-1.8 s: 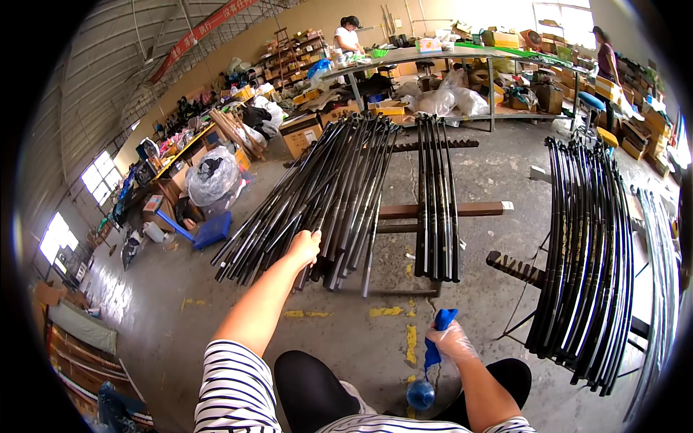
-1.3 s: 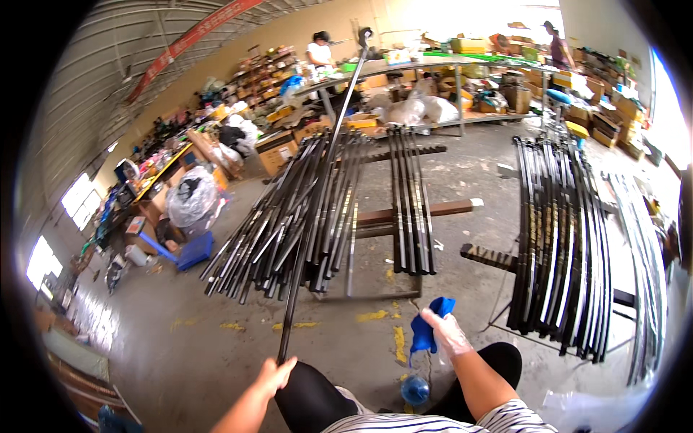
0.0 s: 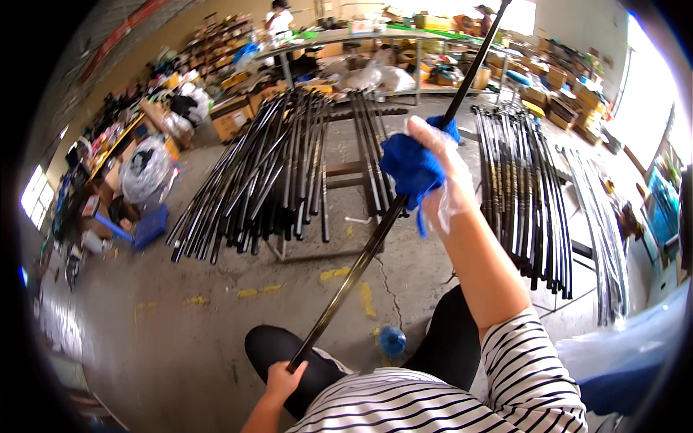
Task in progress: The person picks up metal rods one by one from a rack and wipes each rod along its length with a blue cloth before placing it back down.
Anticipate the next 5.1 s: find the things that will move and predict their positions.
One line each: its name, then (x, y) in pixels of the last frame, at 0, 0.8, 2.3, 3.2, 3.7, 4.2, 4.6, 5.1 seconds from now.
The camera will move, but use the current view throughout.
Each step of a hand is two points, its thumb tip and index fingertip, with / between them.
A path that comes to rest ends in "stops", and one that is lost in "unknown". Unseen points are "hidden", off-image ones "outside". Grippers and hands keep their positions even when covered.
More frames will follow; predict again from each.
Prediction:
blue cloth: (414, 165) (358, 292) (396, 268) (396, 270) (399, 268) (476, 121) (508, 112) (408, 191)
black metal rod: (396, 208) (402, 146) (369, 145) (362, 149) (362, 149) hidden hidden hidden
black metal rod: hidden hidden hidden (281, 141) (289, 158) (425, 212) (425, 243) (410, 212)
left hand: (306, 365)/(294, 375) (352, 327)/(351, 326) (378, 190)/(368, 194) (269, 182)/(266, 195) (279, 289)/(272, 303) (274, 398)/(267, 400) (250, 401)/(248, 404) (320, 363)/(310, 368)
right hand: (418, 127)/(413, 132) (344, 277)/(353, 265) (386, 273)/(387, 267) (385, 271)/(388, 266) (412, 246)/(402, 250) (509, 109)/(487, 108) (515, 86)/(509, 91) (408, 162)/(410, 163)

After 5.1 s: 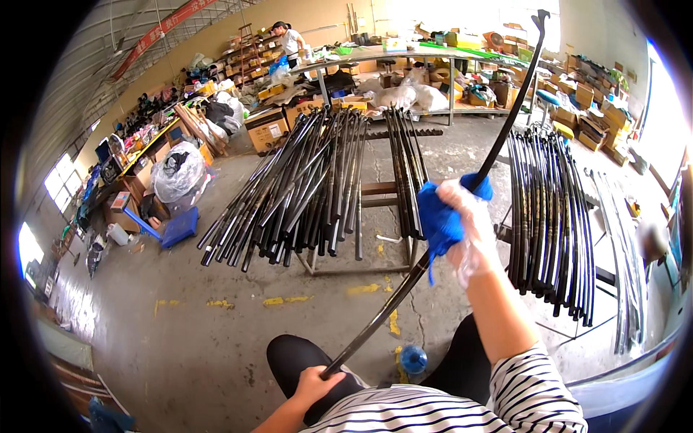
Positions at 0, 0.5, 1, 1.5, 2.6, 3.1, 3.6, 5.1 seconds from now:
blue cloth: (444, 216) (395, 317) (402, 308) (423, 290) (420, 291) (430, 297) (471, 137) (363, 334)
black metal rod: (444, 236) (439, 158) (351, 140) (386, 164) (387, 177) stops
black metal rod: hidden hidden hidden hidden (326, 169) (308, 165) (430, 221) (432, 169)
left hand: (341, 376)/(330, 380) (369, 326)/(367, 305) (400, 270)/(400, 268) (382, 224)/(375, 230) (323, 219)/(322, 226) (308, 253)/(306, 266) (305, 397)/(298, 402) (400, 347)/(394, 331)
right hand: (446, 190)/(448, 190) (385, 310)/(392, 308) (382, 311)/(384, 302) (415, 290)/(417, 289) (411, 293)/(413, 291) (434, 278)/(431, 280) (518, 122)/(487, 118) (361, 317)/(376, 311)

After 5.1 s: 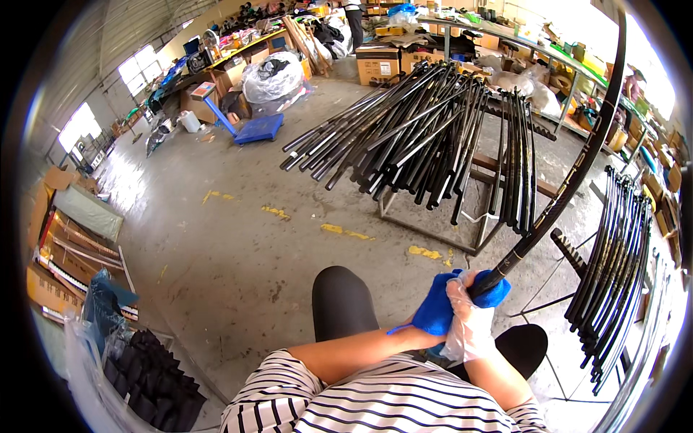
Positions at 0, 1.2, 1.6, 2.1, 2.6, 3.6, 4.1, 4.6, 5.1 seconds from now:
blue cloth: (446, 302) (465, 310) (485, 291) (486, 289) (491, 283) (489, 276) (499, 275) (601, 257) (566, 255)
black metal rod: (579, 173) (529, 145) (516, 150) (512, 150) (516, 157) (516, 160) (538, 142) (518, 151) (497, 147)
left hand: (462, 328)/(462, 309) (508, 218)/(493, 223) (503, 188)/(488, 191) (498, 187)/(488, 184) (497, 195)/(491, 193) (515, 208)/(501, 200) (536, 187)/(534, 187) (553, 209)/(545, 203) (535, 203)/(532, 203)
right hand: (452, 284)/(470, 284) (455, 311)/(456, 301) (477, 287)/(478, 284) (479, 285)/(481, 283) (483, 278)/(484, 277) (489, 261)/(483, 271) (513, 259)/(498, 265) (611, 281)/(589, 241) (604, 257)/(571, 236)

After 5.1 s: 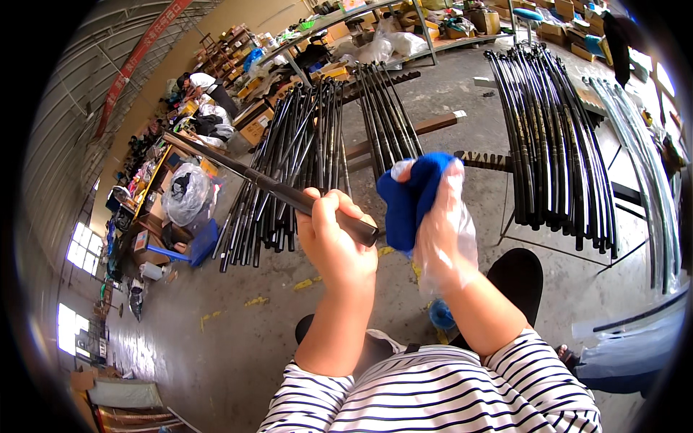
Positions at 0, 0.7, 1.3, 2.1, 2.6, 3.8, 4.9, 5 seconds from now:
blue cloth: (412, 198) (397, 216) (389, 203) (391, 211) (428, 260) (423, 244) (441, 255) (442, 250)
black metal rod: (265, 182) (256, 200) (255, 207) (274, 205) (344, 129) (375, 122) (355, 127) (355, 127)
left hand: (327, 192)/(324, 194) (320, 212)/(325, 213) (312, 208)/(312, 213) (342, 222)/(340, 227) (368, 183)/(364, 183) (399, 164)/(386, 169) (315, 203)/(320, 212) (323, 238)/(325, 246)
right hand: (461, 161)/(406, 176) (361, 252)/(357, 222) (359, 234)/(352, 208) (373, 225)/(369, 217) (426, 238)/(416, 251) (432, 216)/(412, 228) (455, 233)/(435, 232) (456, 231)/(435, 226)

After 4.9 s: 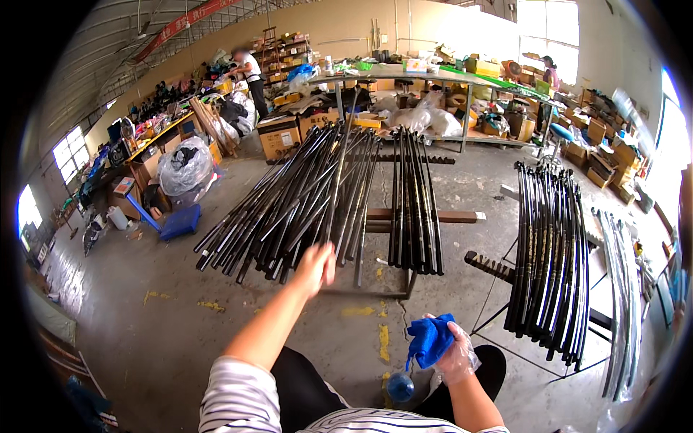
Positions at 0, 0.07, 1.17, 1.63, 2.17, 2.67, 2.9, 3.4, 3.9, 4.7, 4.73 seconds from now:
blue cloth: (430, 339) (434, 334) (522, 170) (536, 165) (467, 206) (362, 328) (351, 363) (371, 370) (409, 335) (405, 325) (404, 325)
black metal rod: (338, 179) (336, 183) (442, 289) (453, 296) (414, 292) (424, 232) (355, 233) (346, 207) (393, 174) (406, 193) (406, 194)
left hand: (328, 249)/(328, 260) (323, 286)/(321, 294) (245, 421)/(243, 421) (237, 415)/(236, 419) (315, 402)/(305, 402) (308, 335)/(350, 330) (322, 331)/(361, 324) (378, 330)/(381, 322) (382, 256)/(368, 263) (407, 243)/(391, 255) (406, 244)/(390, 255)
right hand: (451, 324)/(430, 316) (454, 323)/(434, 311) (545, 145)/(535, 146) (556, 131)/(546, 132) (482, 165)/(476, 165) (355, 316)/(370, 302) (342, 355)/(350, 341) (354, 361)/(357, 345) (399, 333)/(403, 328) (399, 320)/(403, 317) (399, 320)/(403, 317)

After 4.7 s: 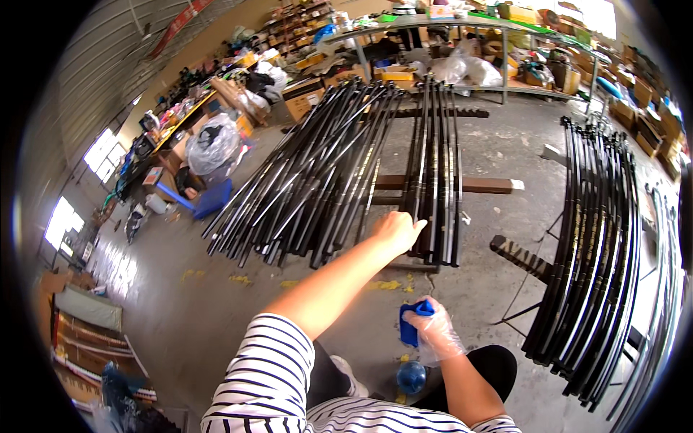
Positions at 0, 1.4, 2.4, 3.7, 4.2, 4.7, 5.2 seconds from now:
blue cloth: (413, 322) (429, 321) (633, 185) (309, 369) (330, 376) (392, 346) (409, 325)
black metal rod: (415, 162) (397, 166) hidden hidden hidden hidden hidden
black metal rod: hidden (342, 187) (440, 346) (382, 194) (294, 188) (338, 142) (395, 162)
left hand: (422, 224)/(403, 236) (278, 333)/(270, 346) (247, 390)/(244, 391) (330, 397)/(331, 390) (303, 359)/(304, 343) (357, 232)/(346, 240) (394, 210)/(380, 213)
right hand: (406, 315)/(413, 310) (445, 300)/(439, 301) (654, 137)/(647, 141) (299, 363)/(316, 356) (313, 374)/(325, 364) (381, 344)/(388, 340) (402, 319)/(408, 318)

